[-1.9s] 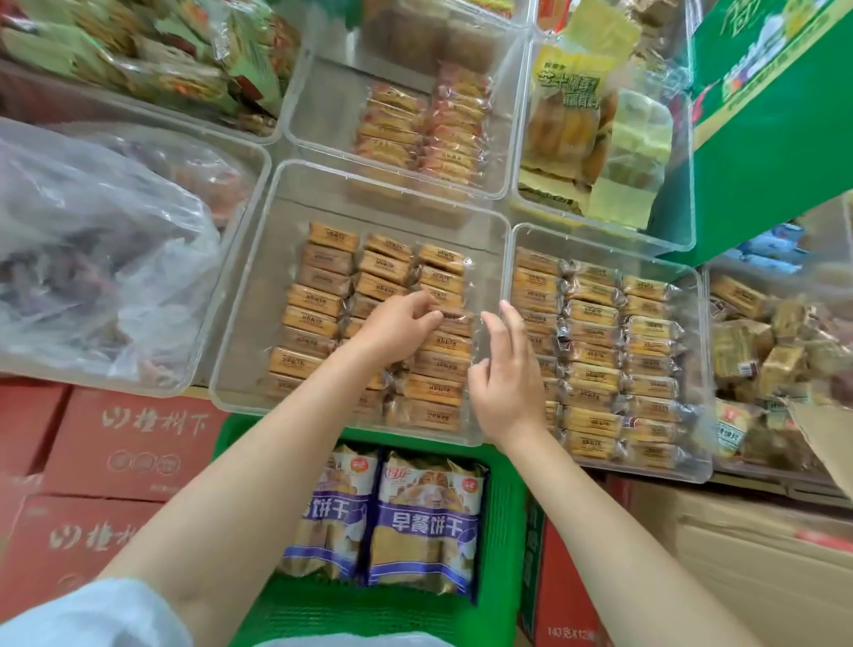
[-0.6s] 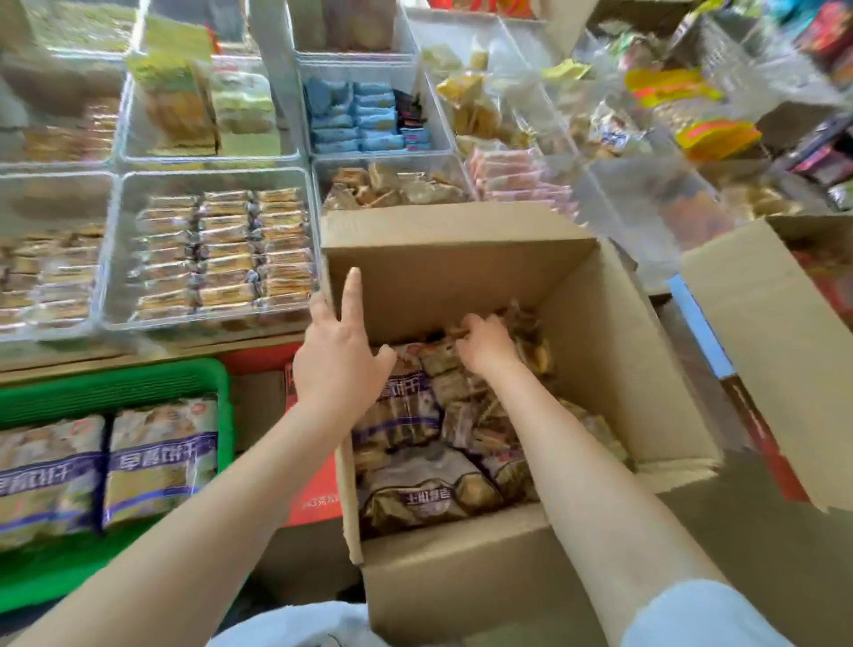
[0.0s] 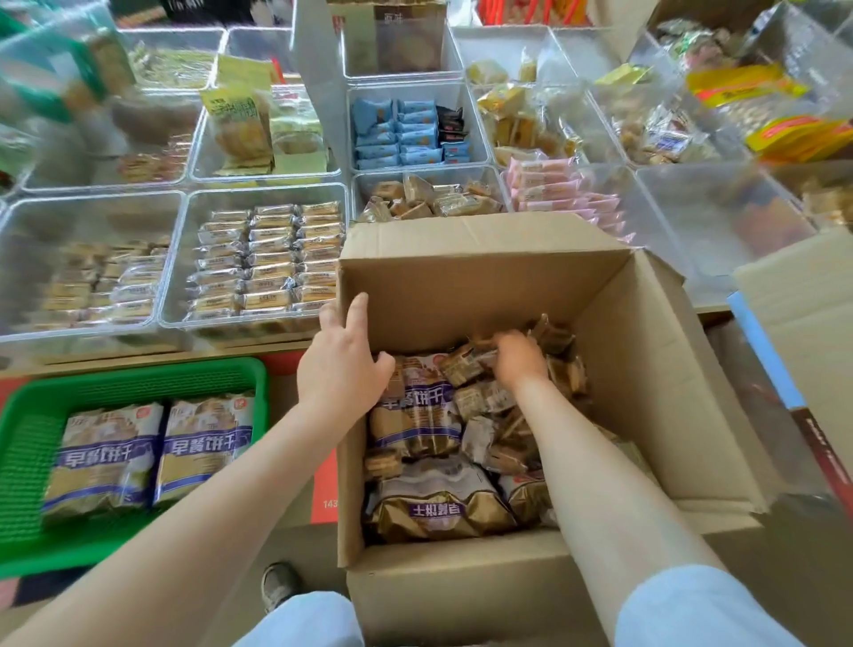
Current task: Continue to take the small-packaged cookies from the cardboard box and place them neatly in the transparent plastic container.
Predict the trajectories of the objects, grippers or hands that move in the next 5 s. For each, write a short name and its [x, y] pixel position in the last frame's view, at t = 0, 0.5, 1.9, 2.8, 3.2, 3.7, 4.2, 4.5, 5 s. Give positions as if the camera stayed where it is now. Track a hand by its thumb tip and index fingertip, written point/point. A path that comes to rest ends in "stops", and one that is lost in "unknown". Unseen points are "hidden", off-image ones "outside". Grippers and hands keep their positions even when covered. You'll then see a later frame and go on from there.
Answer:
small brown cookie packet: hidden hidden [116, 277] [166, 254] [160, 251] [153, 251] stops
left hand: [384, 345]/[358, 286] [365, 350]/[351, 292] [92, 249]/[123, 294] [153, 232]/[171, 246] [142, 245]/[148, 243] [127, 245]/[138, 243] [473, 365]/[486, 361] [434, 355]/[444, 354] [438, 309]/[427, 266]
right hand: [497, 353]/[495, 343] [455, 319]/[451, 321] [93, 229]/[114, 273] [173, 268]/[185, 244] [169, 267]/[182, 244] [181, 269]/[178, 274] [526, 373]/[538, 380] [523, 386]/[494, 361] [455, 285]/[425, 317]

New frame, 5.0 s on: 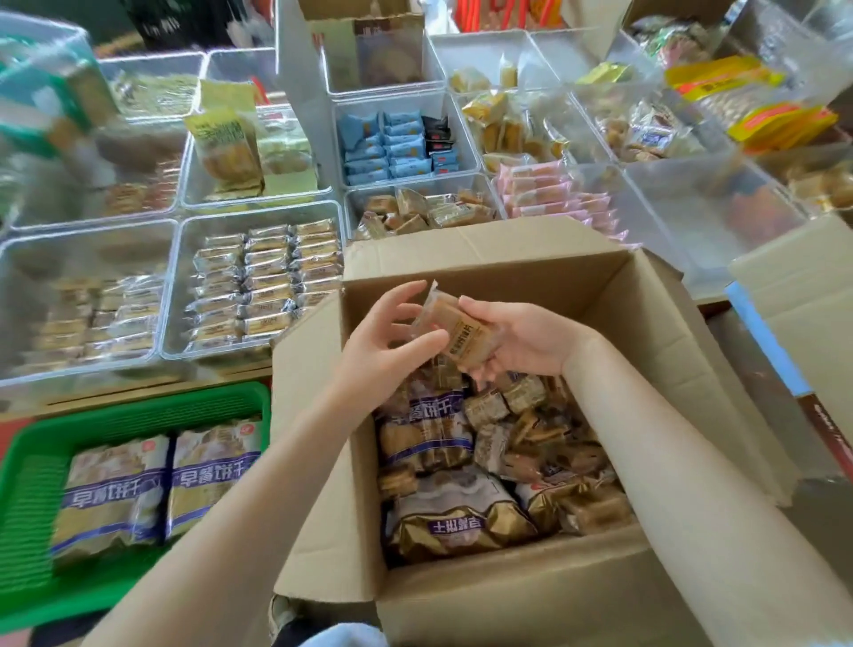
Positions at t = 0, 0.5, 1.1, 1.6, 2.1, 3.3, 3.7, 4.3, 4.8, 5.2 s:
small brown cookie packet: [457, 331] [99, 311] [54, 277] [148, 267] stops
small golden cookie packet: hidden hidden hidden hidden hidden [438, 359] [440, 359] [163, 299] [26, 292] [136, 251]
left hand: [447, 327]/[432, 284] [108, 349]/[110, 313] [49, 290]/[49, 272] [146, 264]/[161, 257] [71, 302]/[88, 292] [403, 343]/[411, 348] [408, 345]/[418, 340] [133, 299]/[140, 290] [26, 314]/[23, 303] [123, 261]/[127, 243]
right hand: [462, 301]/[433, 334] [96, 306]/[108, 290] [126, 290]/[166, 256] [134, 290]/[170, 263] [144, 289]/[165, 277] [430, 343]/[431, 354] [434, 336]/[423, 337] [172, 250]/[185, 285] [138, 288]/[165, 266] [143, 288]/[166, 269]

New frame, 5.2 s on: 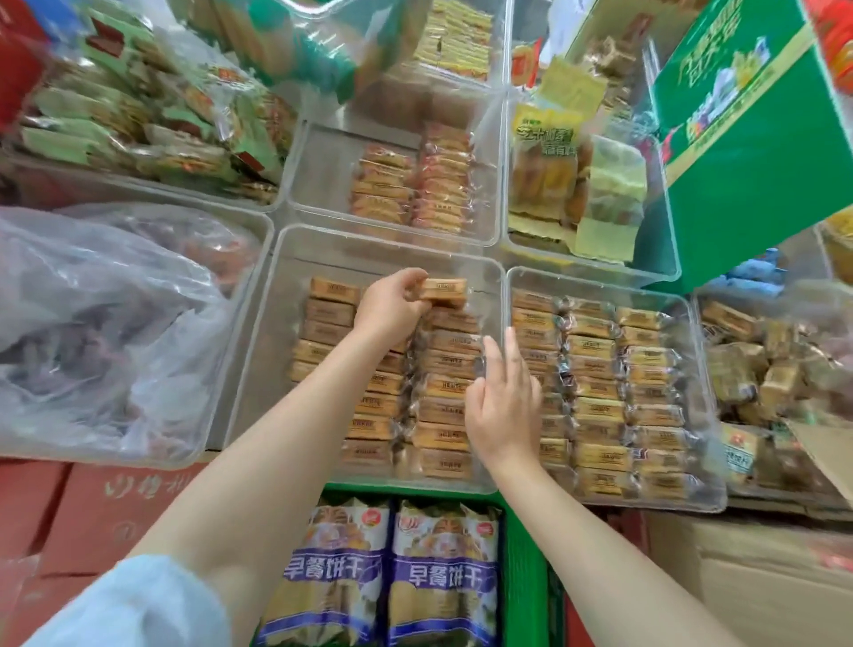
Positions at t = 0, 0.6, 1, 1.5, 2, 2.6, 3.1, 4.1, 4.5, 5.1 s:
small golden cookie packet: [443, 291] [460, 302] [458, 305] [458, 305] [458, 305] [458, 305] [458, 305] hidden hidden hidden
small golden cookie packet: hidden hidden hidden hidden hidden [835, 559] outside [472, 295] [455, 274] [451, 287]
left hand: [425, 301]/[426, 271] [452, 307]/[439, 282] [431, 380]/[428, 340] [809, 626]/[838, 635] outside outside outside [436, 357]/[393, 303] [450, 314]/[430, 280] [448, 346]/[436, 309]
right hand: [482, 375]/[489, 339] [481, 377]/[489, 340] [481, 382]/[494, 341] outside outside outside/[827, 542] outside [481, 310]/[482, 293] [476, 284]/[467, 260] [465, 320]/[463, 302]

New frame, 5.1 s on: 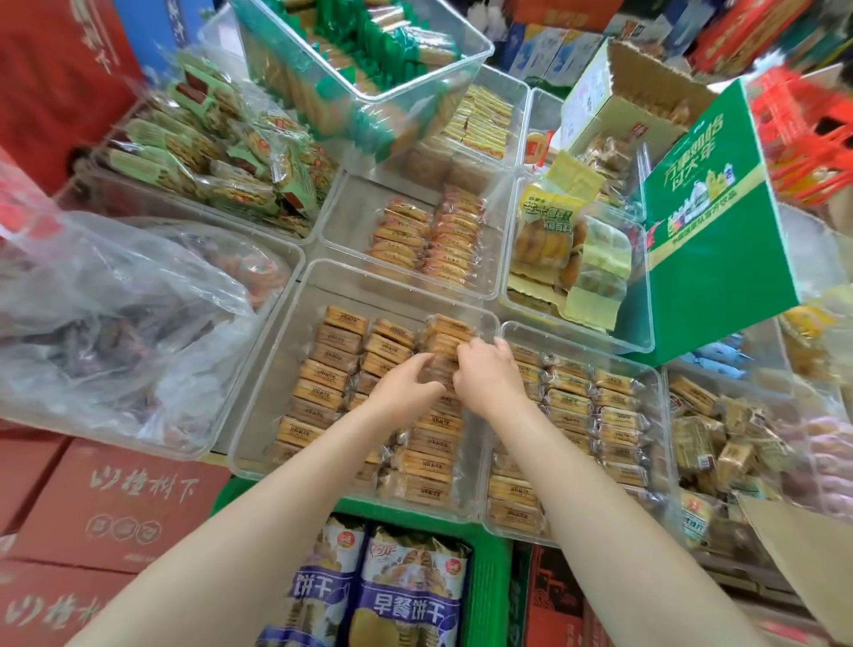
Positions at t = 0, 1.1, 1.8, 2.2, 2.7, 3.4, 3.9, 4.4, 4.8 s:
small golden cookie packet: hidden hidden hidden hidden outside outside outside [386, 578] [368, 465]
left hand: [443, 384]/[436, 349] outside outside outside outside outside outside [361, 596]/[373, 547] [351, 479]/[370, 441]
right hand: [461, 362]/[461, 346] outside outside outside outside outside outside [442, 615]/[439, 576] [410, 571]/[428, 496]

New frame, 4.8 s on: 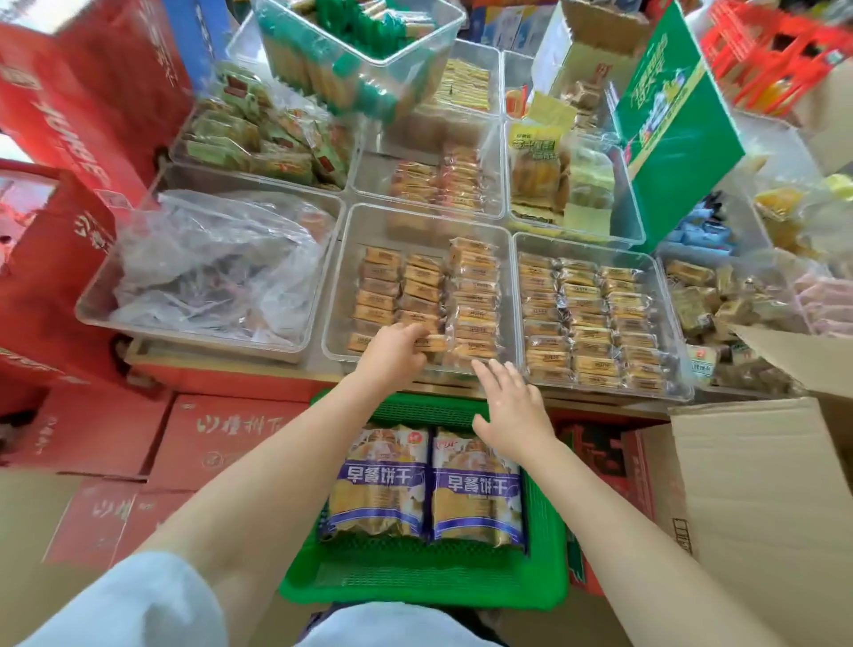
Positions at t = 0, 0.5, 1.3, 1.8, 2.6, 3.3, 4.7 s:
small golden cookie packet: hidden hidden hidden hidden [611, 367] [408, 355] hidden
left hand: [416, 352]/[424, 328] [453, 354]/[437, 348] outside outside [624, 393]/[617, 325] [392, 345]/[390, 337] outside
right hand: [475, 412]/[477, 358] [475, 399]/[477, 358] outside [794, 510]/[780, 502] [636, 377]/[635, 374] [430, 352]/[427, 359] outside

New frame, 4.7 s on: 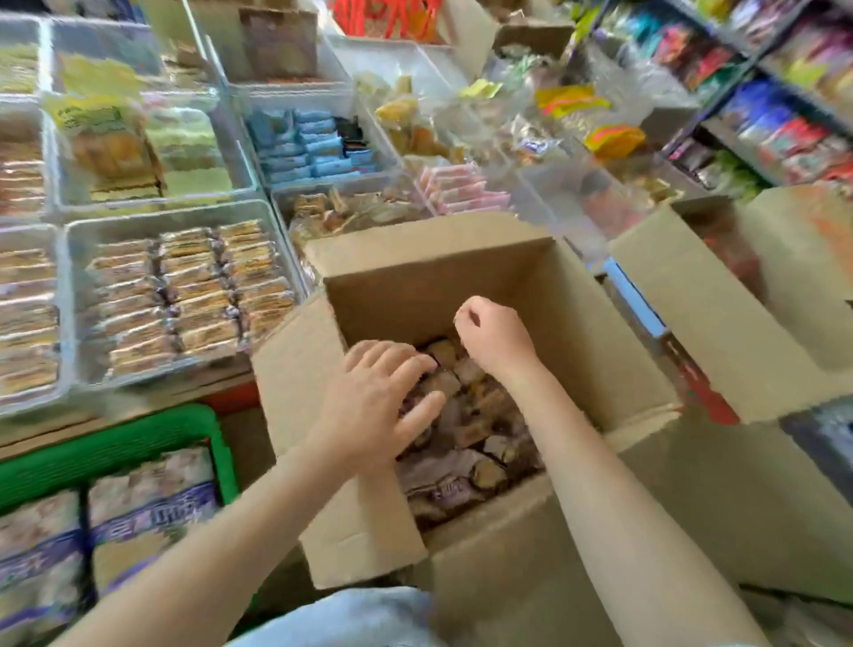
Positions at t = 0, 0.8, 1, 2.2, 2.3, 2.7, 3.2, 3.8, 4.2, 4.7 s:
small brown cookie packet: hidden [458, 405] [425, 358] outside outside outside outside hidden hidden hidden
left hand: [439, 387]/[428, 371] [434, 394]/[419, 347] [438, 394]/[395, 305] outside outside outside [13, 424]/[34, 411] [393, 378]/[402, 365] [388, 374]/[399, 372] [370, 364]/[307, 279]
right hand: [465, 312]/[459, 326] [434, 403]/[432, 400] [404, 314]/[378, 352] outside outside outside [85, 334]/[63, 342] [449, 366]/[452, 368] [425, 402]/[432, 363] [340, 280]/[313, 283]

